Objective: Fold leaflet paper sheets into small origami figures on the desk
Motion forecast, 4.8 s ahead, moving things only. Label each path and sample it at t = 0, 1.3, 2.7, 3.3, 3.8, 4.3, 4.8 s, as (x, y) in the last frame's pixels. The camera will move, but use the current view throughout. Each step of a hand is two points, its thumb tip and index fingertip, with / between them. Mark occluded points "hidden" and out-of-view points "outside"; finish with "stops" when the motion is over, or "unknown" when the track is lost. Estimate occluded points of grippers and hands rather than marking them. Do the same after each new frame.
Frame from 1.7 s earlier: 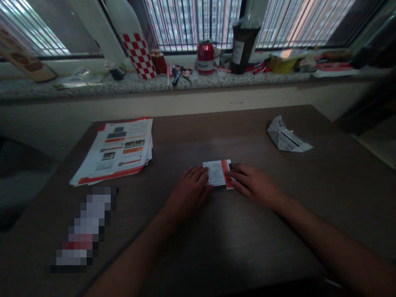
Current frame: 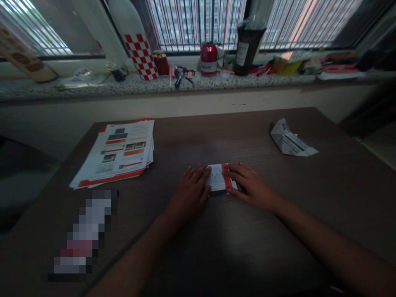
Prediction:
small folded leaflet paper: (220, 178) (219, 179) (221, 183) (221, 186) (222, 185) (221, 185) (223, 189)
left hand: (209, 186)/(212, 170) (211, 195)/(216, 186) (208, 190)/(212, 188) (205, 186)/(206, 188) (206, 181)/(205, 182) (206, 179)/(205, 181) (208, 180)/(209, 179)
right hand: (229, 190)/(221, 173) (235, 190)/(224, 181) (234, 187)/(229, 186) (232, 179)/(231, 180) (224, 170)/(226, 169) (221, 170)/(217, 164) (224, 173)/(225, 168)

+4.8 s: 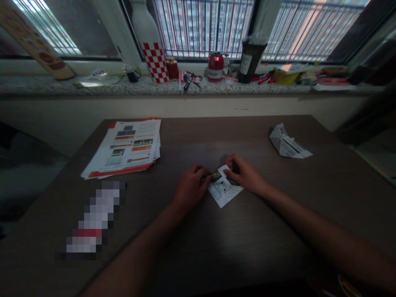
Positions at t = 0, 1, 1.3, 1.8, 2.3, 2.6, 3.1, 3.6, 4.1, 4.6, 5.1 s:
right hand: (225, 171)/(227, 166) (229, 175)/(229, 177) (232, 173)/(231, 175) (231, 173)/(231, 175) (231, 173)/(230, 175) (233, 172)/(232, 174) (234, 171)/(233, 173) (233, 172)/(232, 175) (231, 175)/(228, 176) stops

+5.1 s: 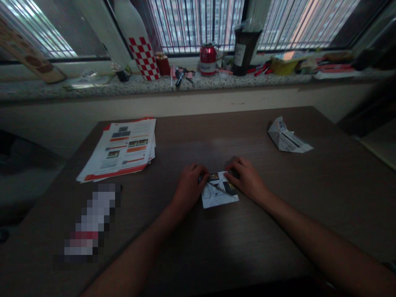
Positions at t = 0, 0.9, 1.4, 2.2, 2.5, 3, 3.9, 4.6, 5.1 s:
left hand: (207, 175)/(208, 176) (210, 198)/(214, 184) (211, 201)/(214, 184) (214, 204)/(218, 186) (214, 204)/(218, 185) (214, 205)/(219, 185) (214, 207)/(221, 188) (216, 208)/(223, 191) (215, 207)/(220, 187)
right hand: (226, 174)/(226, 171) (226, 174)/(227, 172) (226, 174)/(227, 172) (226, 173)/(227, 172) (226, 173)/(226, 173) (229, 195)/(218, 181) (235, 213)/(222, 192) (246, 225)/(232, 199) (248, 223)/(233, 199)

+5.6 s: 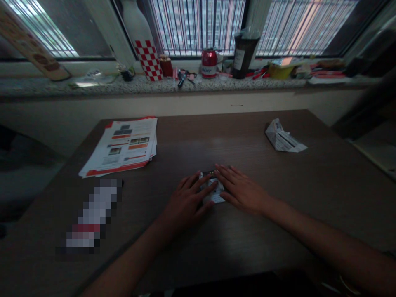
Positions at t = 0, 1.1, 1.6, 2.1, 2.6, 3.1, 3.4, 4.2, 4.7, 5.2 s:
small folded leaflet paper: (216, 186) (215, 188) (215, 187) (216, 184) (214, 180) (213, 176) (213, 174) (215, 181) (215, 182) (215, 186)
left hand: (212, 203)/(218, 184) (209, 199)/(213, 181) (208, 200)/(216, 183) (206, 194)/(211, 179) (202, 192)/(206, 179) (196, 184)/(201, 181) (194, 179)/(198, 178) (197, 180)/(199, 180) (200, 185)/(204, 177) (201, 185)/(203, 185)
right hand: (220, 196)/(213, 173) (223, 190)/(216, 169) (223, 190)/(217, 168) (227, 191)/(218, 173) (228, 187)/(220, 181) (231, 183)/(222, 179) (233, 180)/(226, 177) (229, 176)/(225, 175) (227, 178)/(226, 176) (228, 184)/(217, 176)

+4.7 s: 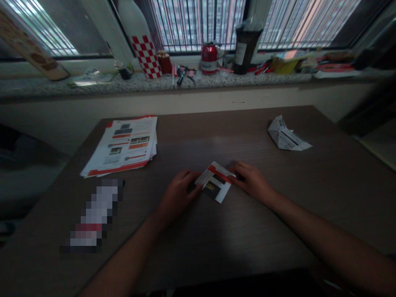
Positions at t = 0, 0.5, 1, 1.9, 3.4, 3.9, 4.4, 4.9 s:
left hand: (201, 185)/(205, 176) (202, 185)/(204, 184) (206, 194)/(206, 187) (208, 194)/(210, 184) (211, 188)/(211, 175) (212, 180)/(212, 175) stops
right hand: (228, 177)/(227, 176) (229, 184)/(218, 176) (228, 195)/(217, 185) (224, 203)/(215, 189) (225, 184)/(228, 176) (226, 184)/(230, 177) (232, 174)/(228, 171) (232, 174)/(230, 173)

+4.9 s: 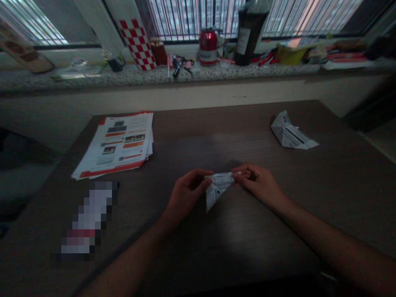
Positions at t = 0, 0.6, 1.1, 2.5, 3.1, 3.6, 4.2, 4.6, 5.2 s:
small folded leaflet paper: (217, 186) (216, 185) (217, 186) (223, 191) (224, 189) (224, 194) (225, 198) stops
left hand: (211, 180)/(212, 175) (209, 178)/(209, 175) (210, 179)/(212, 177) (216, 186)/(215, 181) (215, 185)/(216, 182) (217, 185)/(216, 186) (218, 189)/(218, 188) stops
right hand: (233, 175)/(231, 174) (234, 172)/(229, 171) (234, 171)/(232, 171) (235, 171)/(234, 182) (229, 180)/(228, 186) (227, 182)/(226, 189) (233, 172)/(227, 182) (233, 172)/(231, 181) (226, 188)/(229, 198)

